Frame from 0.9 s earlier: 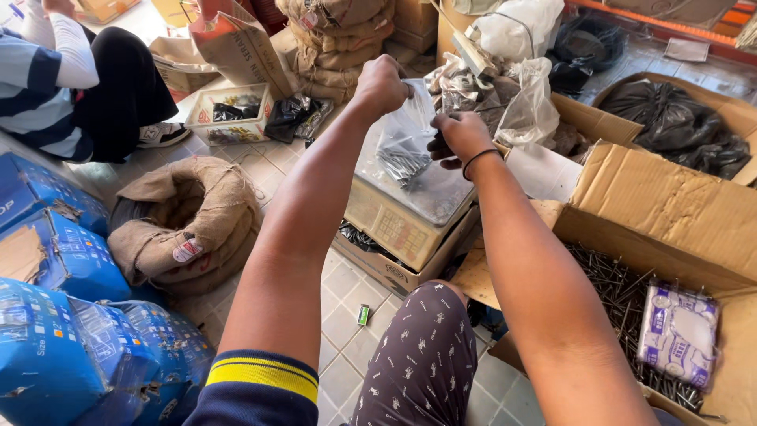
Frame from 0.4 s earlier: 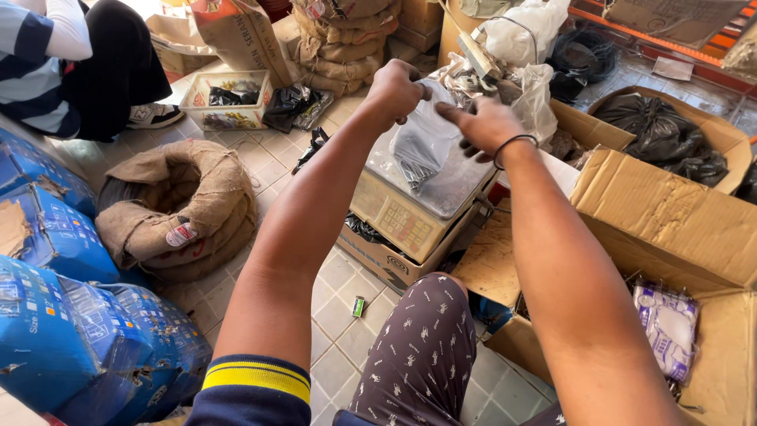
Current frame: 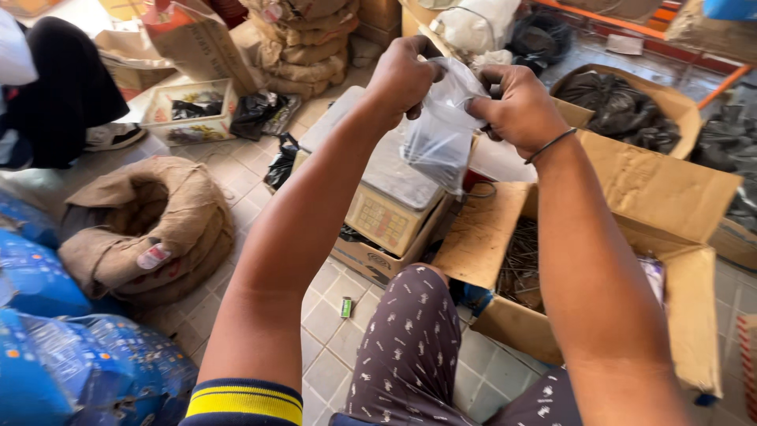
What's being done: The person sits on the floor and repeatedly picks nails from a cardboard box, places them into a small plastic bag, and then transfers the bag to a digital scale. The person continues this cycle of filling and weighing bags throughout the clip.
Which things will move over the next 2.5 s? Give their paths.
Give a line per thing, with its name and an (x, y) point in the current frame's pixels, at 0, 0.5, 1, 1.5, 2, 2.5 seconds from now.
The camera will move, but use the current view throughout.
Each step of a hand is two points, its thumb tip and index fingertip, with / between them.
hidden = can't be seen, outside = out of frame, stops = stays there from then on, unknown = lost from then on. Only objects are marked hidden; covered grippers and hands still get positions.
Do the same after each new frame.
small clear plastic bag of nails: (441, 130) (597, 210) (570, 246) (565, 244) (558, 235) (552, 245)
left hand: (437, 70)/(437, 71) (591, 164)/(594, 158) (563, 218)/(566, 213) (565, 217)/(562, 210) (559, 199)/(547, 199) (553, 216)/(552, 213)
right hand: (465, 104)/(470, 103) (644, 188)/(650, 185) (605, 237)/(609, 238) (589, 246)/(614, 230) (534, 257)/(549, 257) (530, 254)/(540, 246)

